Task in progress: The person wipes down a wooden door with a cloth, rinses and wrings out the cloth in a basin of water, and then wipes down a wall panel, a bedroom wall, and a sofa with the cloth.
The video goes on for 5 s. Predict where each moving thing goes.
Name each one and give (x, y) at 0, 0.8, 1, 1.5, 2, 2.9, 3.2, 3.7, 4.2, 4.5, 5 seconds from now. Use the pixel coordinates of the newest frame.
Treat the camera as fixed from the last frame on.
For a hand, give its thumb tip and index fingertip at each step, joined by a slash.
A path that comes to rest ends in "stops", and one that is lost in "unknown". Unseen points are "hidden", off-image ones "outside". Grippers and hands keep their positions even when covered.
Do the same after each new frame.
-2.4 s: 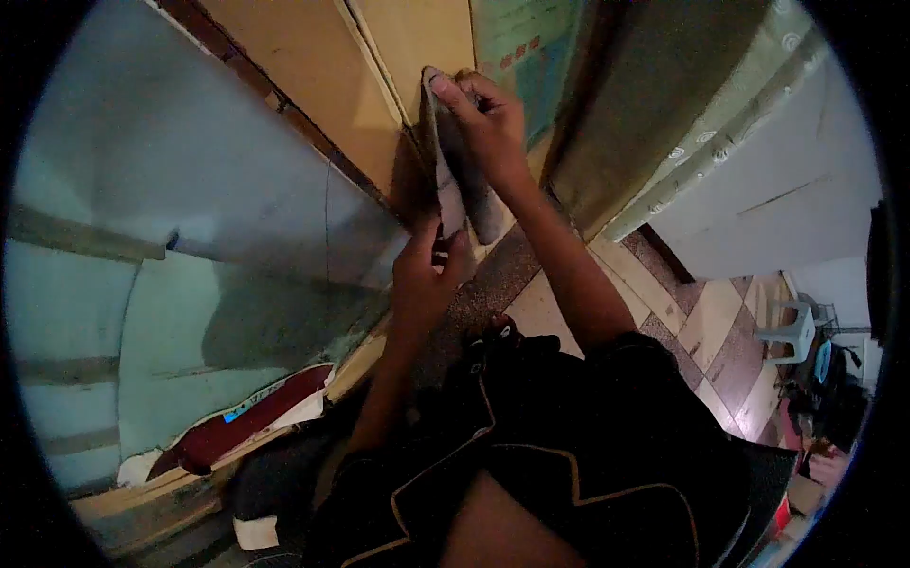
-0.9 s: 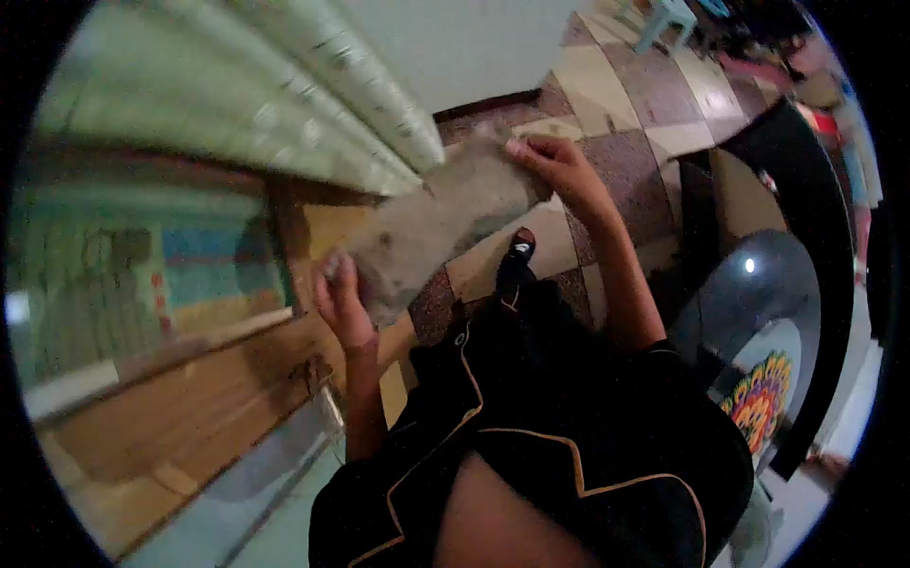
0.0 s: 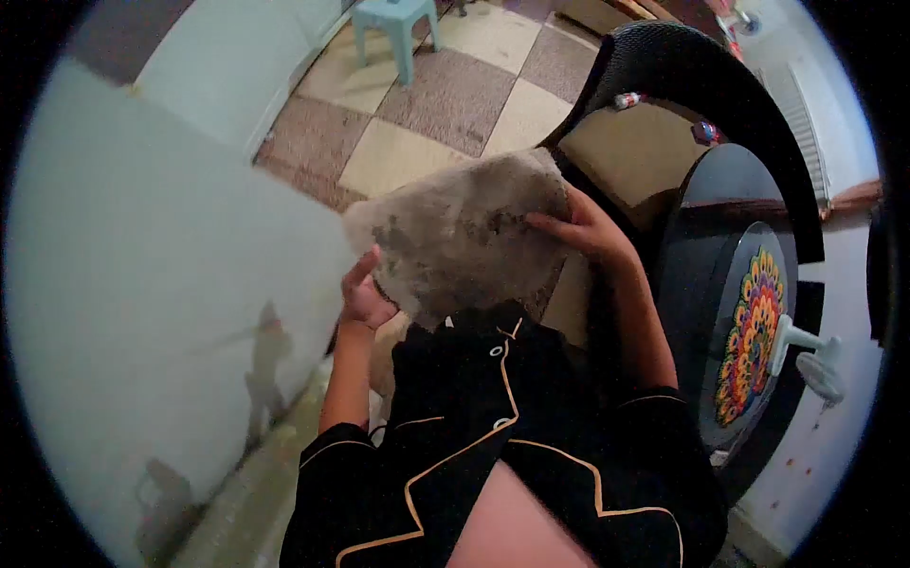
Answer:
stained gray-beige cleaning cloth: (458, 237) outside outside outside outside outside stops
left hand: (360, 245)/(391, 220) outside/(451, 14) outside outside outside outside outside outside outside outside outside
right hand: (531, 212)/(525, 184) outside outside outside outside outside outside stops

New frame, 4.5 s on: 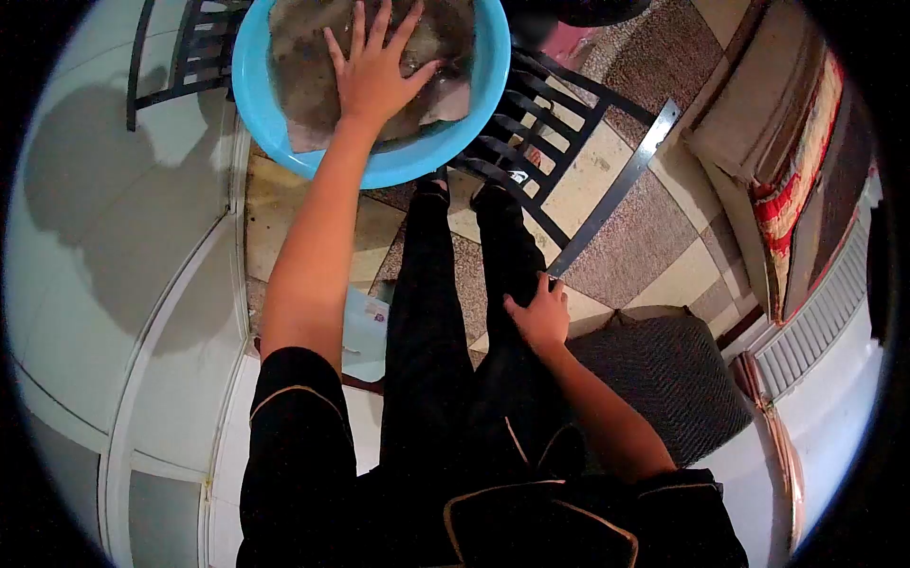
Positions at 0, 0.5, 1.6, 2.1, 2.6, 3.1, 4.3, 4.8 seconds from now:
stained gray-beige cleaning cloth: (373, 64) (376, 56) (375, 63) (392, 70) (341, 81) (336, 69) (368, 14) (307, 28)
left hand: (445, 64)/(431, 6) (409, 83)/(415, 69) (409, 75)/(399, 59) (386, 94)/(372, 81) (299, 105)/(277, 104) (322, 61)/(277, 76) (378, 18)/outside (265, 39)/(209, 49)

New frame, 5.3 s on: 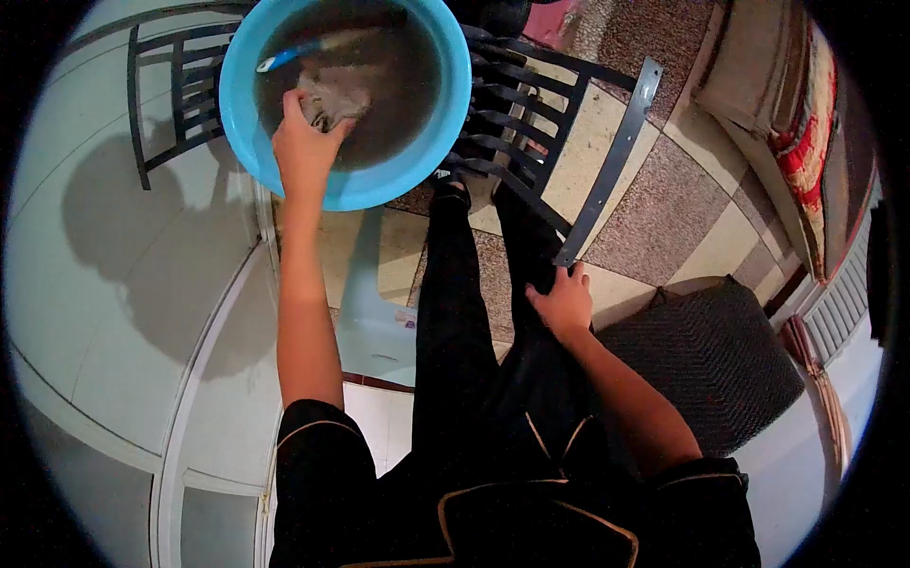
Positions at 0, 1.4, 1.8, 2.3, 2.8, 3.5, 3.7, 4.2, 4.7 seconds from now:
stained gray-beige cleaning cloth: (333, 99) (314, 105) (316, 96) (319, 91) (325, 101) (301, 102) (277, 138) hidden hidden
left hand: (349, 119)/(306, 94) (328, 77)/(324, 72) (316, 60)/(314, 75) (300, 60)/(318, 55) (317, 58)/(323, 82) (290, 82)/(286, 73) (270, 120)/(272, 105) unknown
right hand: (531, 291)/(560, 261) (537, 288)/(564, 260) (539, 288)/(566, 263) (537, 289)/(564, 264) (539, 288)/(565, 262) (545, 279)/(574, 259) (532, 316)/(557, 290) unknown

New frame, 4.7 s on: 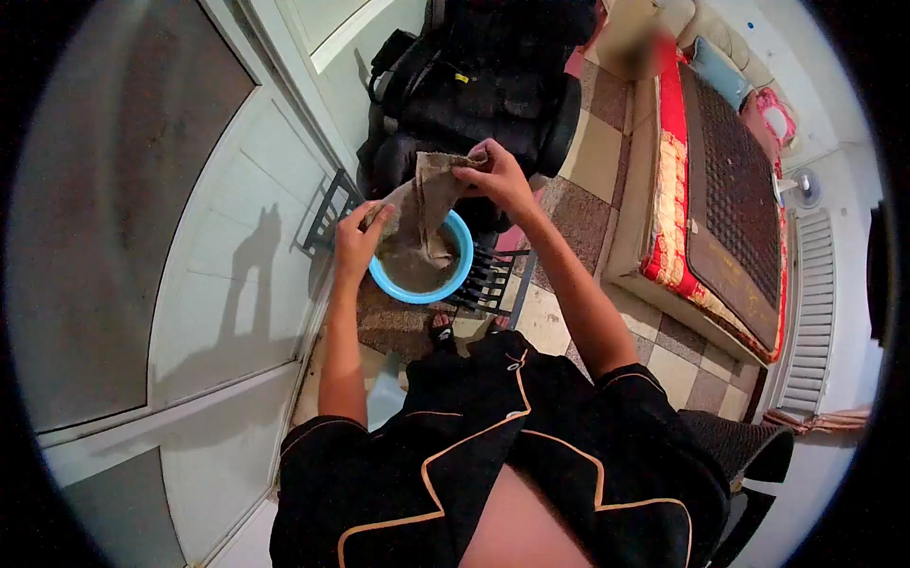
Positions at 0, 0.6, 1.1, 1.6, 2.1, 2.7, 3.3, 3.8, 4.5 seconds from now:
stained gray-beige cleaning cloth: (421, 206) (446, 214) (433, 227) (433, 238) (425, 237) (435, 225) (413, 224) (410, 222) (408, 230)
left hand: (388, 204)/(380, 201) (435, 226)/(437, 207) (410, 206)/(415, 211) (383, 196)/(411, 186) (421, 220)/(424, 191) (434, 240)/(431, 214) (407, 209)/(407, 202) (418, 237)/(416, 232) (412, 251)/(413, 247)
right hand: (458, 171)/(467, 160) (432, 186)/(453, 130) (462, 208)/(451, 179) (459, 202)/(431, 192) (444, 224)/(444, 212) (433, 188)/(435, 210) (406, 230)/(401, 231) (415, 220)/(403, 209) (416, 239)/(408, 224)

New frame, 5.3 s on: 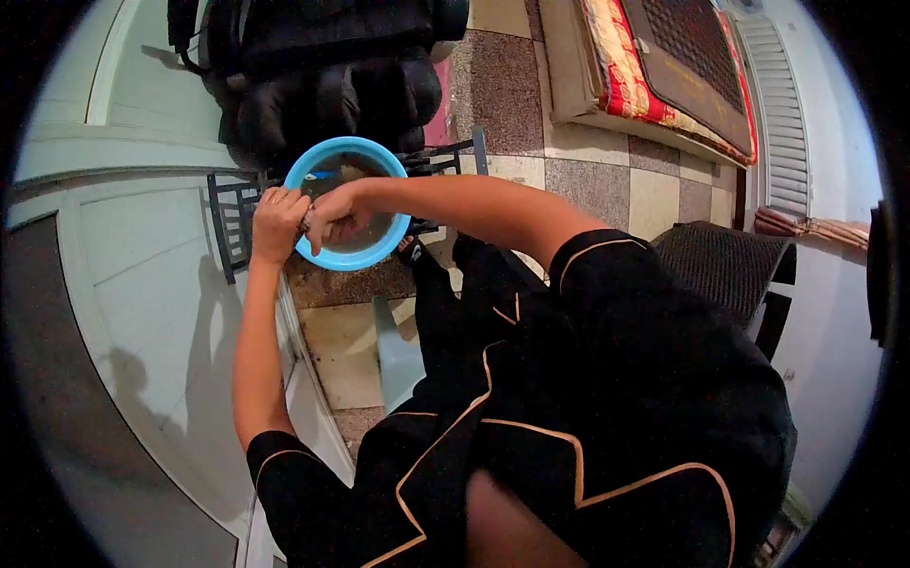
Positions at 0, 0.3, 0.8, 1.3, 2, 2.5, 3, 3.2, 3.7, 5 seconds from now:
stained gray-beige cleaning cloth: (307, 220) (304, 215) (314, 220) (299, 224) (322, 228) (325, 293) (483, 241) (599, 232) (666, 219) outside
left hand: (303, 208)/(304, 202) (296, 221)/(296, 211) (334, 227)/(330, 224) (326, 229)/(312, 230) (342, 250)/(325, 248) (330, 285)/(332, 290) (506, 249)/(472, 229) (612, 236)/(597, 233) (674, 231)/(654, 213) outside
right hand: (309, 255)/(328, 224) (320, 225)/(321, 218) (308, 212)/(287, 217) (296, 224)/(276, 230) (329, 224)/(300, 217) (607, 200)/(593, 191) (593, 281)/(594, 276) (632, 276)/(622, 260) (687, 240)/(685, 228) unknown

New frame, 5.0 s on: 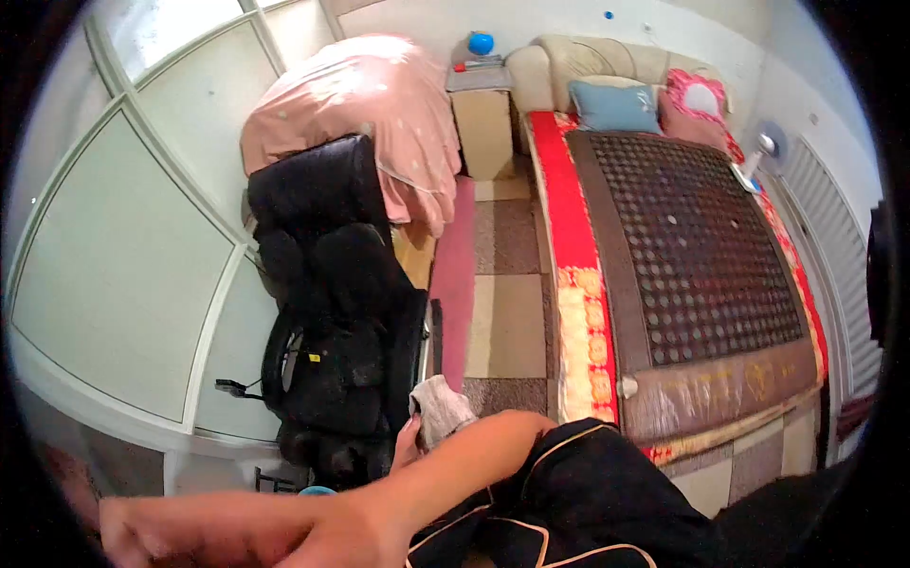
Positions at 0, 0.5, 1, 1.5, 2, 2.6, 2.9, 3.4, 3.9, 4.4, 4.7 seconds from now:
stained gray-beige cleaning cloth: (442, 409) (409, 330) (356, 207) (288, 132) (251, 159) (219, 169) (217, 173) stops
left hand: (421, 417)/(436, 413) (391, 326)/(403, 324) (339, 214)/(351, 219) (282, 148)/(282, 152) (244, 171)/(242, 176) (275, 181)/(261, 183) stops

